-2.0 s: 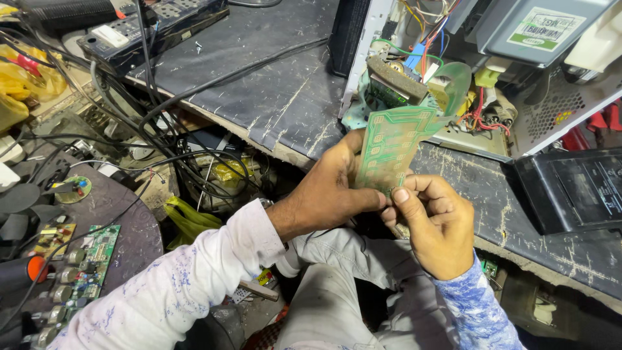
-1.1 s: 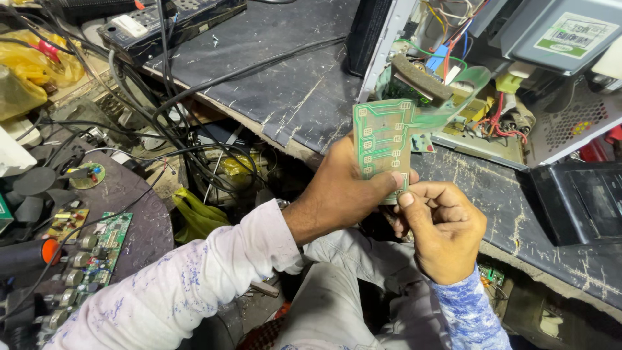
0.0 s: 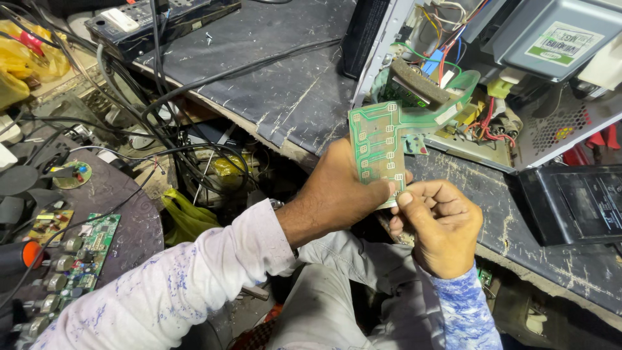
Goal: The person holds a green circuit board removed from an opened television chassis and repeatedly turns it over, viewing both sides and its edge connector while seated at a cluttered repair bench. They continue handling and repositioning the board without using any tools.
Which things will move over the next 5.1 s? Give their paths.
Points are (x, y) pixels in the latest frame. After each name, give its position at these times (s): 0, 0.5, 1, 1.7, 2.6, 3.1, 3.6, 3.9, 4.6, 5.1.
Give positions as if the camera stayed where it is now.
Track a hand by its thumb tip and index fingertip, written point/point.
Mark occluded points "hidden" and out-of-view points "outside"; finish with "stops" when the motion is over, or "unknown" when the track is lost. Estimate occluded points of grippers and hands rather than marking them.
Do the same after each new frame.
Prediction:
green flexible keypad circuit sheet: (378, 152) (374, 149) (375, 149) (374, 151) (370, 150) (375, 154) (381, 155) (384, 156) (387, 154) (391, 154)
left hand: (393, 183)/(397, 160) (386, 182)/(389, 158) (390, 184)/(391, 164) (391, 187)/(393, 167) (391, 189)/(378, 146) (393, 189)/(392, 163) (395, 195)/(385, 157) (403, 187)/(379, 140) (405, 192)/(377, 144) (392, 205)/(397, 178)
right hand: (408, 194)/(406, 194) (399, 192)/(398, 190) (403, 194)/(401, 190) (400, 195)/(402, 194) (396, 191)/(422, 166) (401, 193)/(411, 196) (409, 194)/(420, 205) (409, 194)/(431, 184) (408, 200)/(401, 199) (413, 187)/(409, 192)

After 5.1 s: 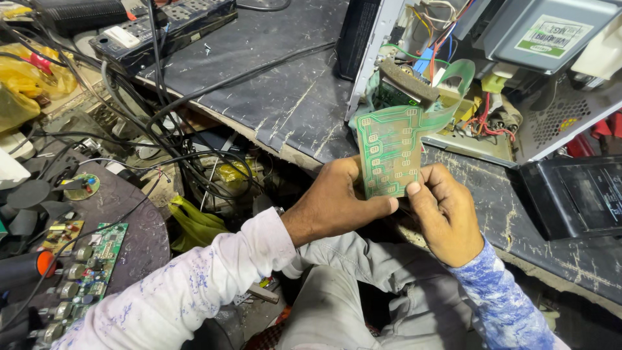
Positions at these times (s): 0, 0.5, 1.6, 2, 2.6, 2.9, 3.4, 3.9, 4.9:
green flexible keypad circuit sheet: (390, 154) (387, 153) (398, 150) (402, 148) (401, 148) (397, 154) (419, 156) (407, 160) (396, 163)
left hand: (392, 204)/(397, 177) (388, 194)/(393, 187) (390, 210)/(396, 197) (385, 210)/(401, 191) (385, 187)/(402, 179) (389, 174)/(405, 163) (400, 209)/(431, 120) (398, 199)/(423, 124) (394, 206)/(403, 132)
right hand: (414, 185)/(410, 190) (411, 187)/(406, 191) (418, 183)/(411, 184) (420, 180)/(414, 184) (421, 182)/(414, 185) (418, 182)/(410, 186) (418, 175)/(412, 172) (416, 178)/(408, 176) (400, 183)/(392, 179)

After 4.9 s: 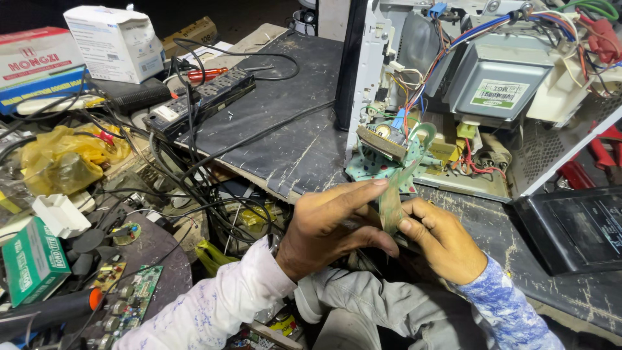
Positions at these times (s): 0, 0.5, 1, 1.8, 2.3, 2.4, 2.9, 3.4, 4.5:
green flexible keypad circuit sheet: (392, 206) (394, 209) (394, 217) (408, 217) (397, 214) (396, 218) (419, 217) (416, 211) (399, 223)
left hand: (387, 247)/(383, 181) (398, 257)/(392, 184) (405, 268)/(394, 192) (430, 259)/(413, 208) (399, 238)/(399, 221) (393, 234)/(395, 220) (393, 233)/(404, 220) (392, 218)/(392, 216) (387, 226)/(394, 227)
right hand: (402, 223)/(396, 220) (396, 229)/(389, 228) (394, 229)/(383, 228) (396, 233)/(390, 234) (397, 226)/(390, 229) (395, 229)/(391, 224) (427, 238)/(429, 225) (430, 236)/(425, 230) (434, 235)/(431, 228)

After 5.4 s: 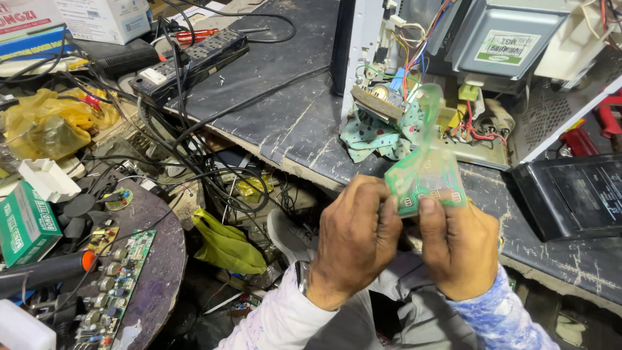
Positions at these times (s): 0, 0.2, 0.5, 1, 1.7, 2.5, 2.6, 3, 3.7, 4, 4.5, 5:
green flexible keypad circuit sheet: (425, 181) (423, 176) (425, 181) (434, 178) (407, 174) (406, 174) (401, 169) (421, 170) (398, 170) (399, 170) (405, 169) (408, 177)
left hand: (397, 200)/(388, 193) (382, 186)/(373, 181) (410, 200)/(401, 190) (409, 202)/(399, 195) (393, 204)/(388, 196) (392, 196)/(382, 198) (395, 199)/(385, 197) (397, 207)/(391, 191) (349, 193)/(362, 200) (363, 195)/(358, 177) (362, 196)/(364, 172) (385, 200)/(361, 167)
right hand: (426, 197)/(425, 196) (436, 197)/(432, 197) (414, 210)/(417, 206) (417, 206)/(420, 204) (403, 211)/(411, 216) (416, 211)/(413, 204) (399, 217)/(409, 201) (416, 219)/(427, 208) (447, 206)/(445, 190) (449, 204)/(436, 188) (458, 202)/(474, 198) (428, 215)/(449, 208)

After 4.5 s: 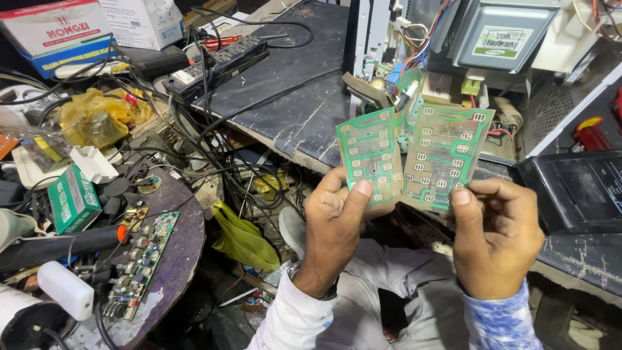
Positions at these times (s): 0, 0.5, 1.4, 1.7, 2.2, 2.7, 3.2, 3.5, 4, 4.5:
green flexible keypad circuit sheet: (408, 160) (411, 168) (437, 170) (430, 168) (441, 167) (425, 168) (424, 171) (421, 173) (379, 175) (375, 176)
left hand: (366, 184)/(370, 163) (388, 189)/(367, 159) (408, 191)/(386, 157) (404, 190)/(396, 158) (404, 186)/(392, 152) (387, 187)/(399, 178) (392, 194)/(407, 187) (388, 193)/(406, 196) (365, 189)/(383, 180) (362, 186)/(370, 169)
right hand: (460, 192)/(476, 189) (430, 204)/(451, 197) (421, 204)/(484, 171) (443, 184)/(489, 152) (465, 182)/(482, 162) (448, 205)/(466, 182) (440, 200)/(448, 183) (438, 201)/(441, 190) (412, 236)/(433, 195) (417, 200)/(408, 191)

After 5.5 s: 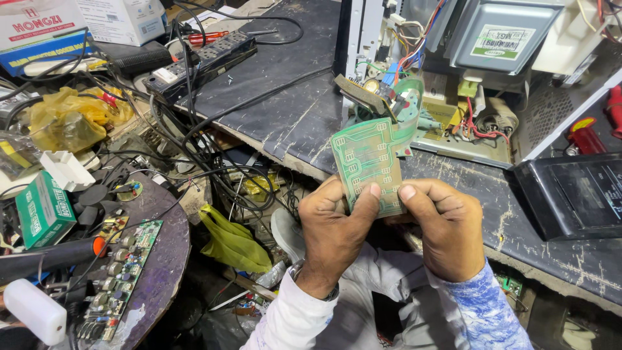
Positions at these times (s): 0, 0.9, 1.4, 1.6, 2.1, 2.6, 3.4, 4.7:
green flexible keypad circuit sheet: (369, 169) (372, 171) (379, 175) (380, 175) (381, 180) (376, 178) (360, 178) (359, 192)
left hand: (373, 187)/(377, 179) (374, 190)/(377, 184) (380, 191)/(368, 208) (380, 191)/(370, 204) (383, 195)/(377, 201) (378, 194)/(384, 191) (372, 194)/(378, 191) (345, 184)/(370, 186)
right hand: (408, 192)/(395, 192) (407, 195)/(395, 197) (410, 200)/(402, 202) (409, 200)/(400, 202) (404, 202)/(393, 202) (403, 201)/(390, 205) (397, 230)/(387, 208) (380, 216)/(391, 202)

